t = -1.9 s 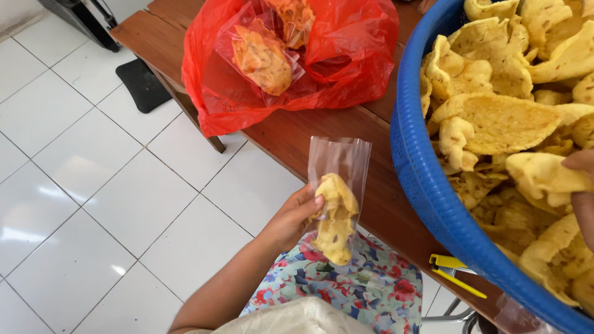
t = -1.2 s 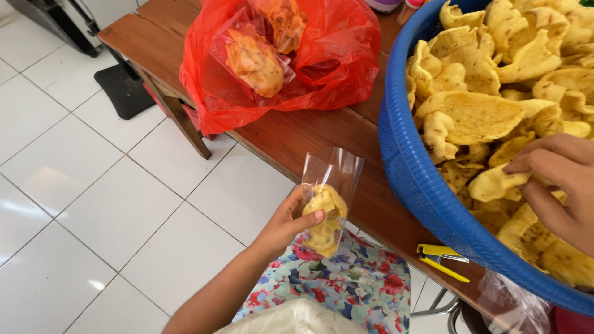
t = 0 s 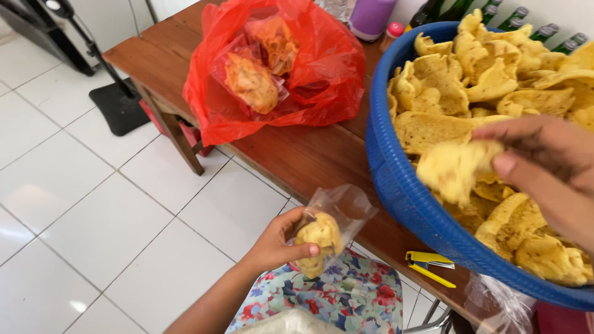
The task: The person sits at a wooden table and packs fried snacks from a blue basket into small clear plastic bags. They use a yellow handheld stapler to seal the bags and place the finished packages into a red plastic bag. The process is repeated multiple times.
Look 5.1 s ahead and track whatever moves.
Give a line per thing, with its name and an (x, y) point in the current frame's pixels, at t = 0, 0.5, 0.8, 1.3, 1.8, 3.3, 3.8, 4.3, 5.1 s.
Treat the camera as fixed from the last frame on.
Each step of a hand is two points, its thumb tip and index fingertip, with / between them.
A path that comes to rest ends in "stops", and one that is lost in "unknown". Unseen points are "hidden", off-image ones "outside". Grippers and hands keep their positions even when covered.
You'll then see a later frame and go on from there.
clear plastic bag of snacks: (325, 232) (308, 291) (282, 301) (269, 322) (261, 333) (277, 313) (288, 313) (286, 290) (254, 292)
curled yellow fried snack: (455, 168) (341, 264) (310, 268) (285, 282) (274, 296) (310, 292) (329, 305) (333, 294) (297, 305)
left hand: (318, 249)/(322, 219) (298, 315)/(310, 266) (277, 322)/(288, 278) (267, 329)/(275, 305) (253, 300)/(265, 287) outside/(256, 308) (260, 333)/(257, 297) (250, 304)/(245, 268) (249, 297)/(256, 264)
right hand: (497, 164)/(479, 136) (341, 260)/(335, 241) (315, 264)/(322, 254) (291, 284)/(294, 277) (282, 313)/(277, 296) (310, 308)/(311, 292) (331, 323)/(334, 302) (331, 317)/(335, 301) outside/(296, 305)

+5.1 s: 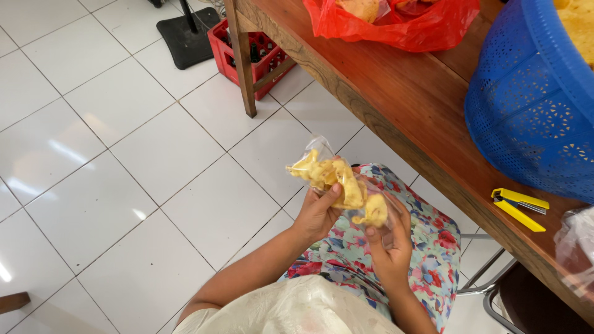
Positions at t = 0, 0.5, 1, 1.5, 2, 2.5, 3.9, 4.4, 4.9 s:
clear plastic bag of snacks: (342, 184) (345, 190) (337, 193) (338, 187) (342, 192) (354, 196) (349, 212) (346, 213) (376, 219)
curled yellow fried snack: (373, 211) (377, 216) (353, 233) (356, 227) (372, 215) (384, 210) (376, 212) (373, 218) (396, 206)
left hand: (339, 184)/(343, 162) (341, 193)/(352, 178) (323, 186)/(348, 174) (329, 188)/(343, 166) (331, 195)/(353, 177) (339, 200)/(345, 175) (331, 201)/(333, 207) (327, 208)/(329, 197) (367, 204)/(380, 198)
right hand: (370, 228)/(382, 201) (373, 229)/(386, 202) (358, 248)/(345, 237) (363, 236)/(371, 222) (380, 225)/(380, 208) (391, 218)/(388, 202) (375, 218)/(371, 200) (379, 228)/(376, 210) (410, 218)/(392, 197)

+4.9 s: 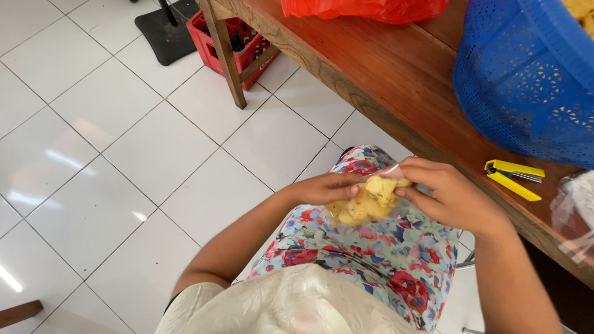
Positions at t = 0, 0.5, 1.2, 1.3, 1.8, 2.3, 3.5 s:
clear plastic bag of snacks: (364, 202) (387, 197) (346, 223) (346, 223) (350, 233) (348, 223) (346, 224)
curled yellow fried snack: (382, 187) (389, 183) (357, 194) (360, 198) (372, 219) (357, 199) (372, 202)
left hand: (354, 187)/(369, 180) (364, 226)/(371, 156) (353, 209)/(368, 184) (353, 206)/(367, 183) (355, 193)/(371, 201) (342, 185)/(355, 193) (356, 186)/(364, 196)
right hand: (396, 199)/(376, 179) (399, 194)/(381, 171) (377, 198)/(369, 189) (378, 195)/(371, 188) (374, 205)/(362, 200) (372, 209)/(365, 186) (382, 206)/(368, 188)

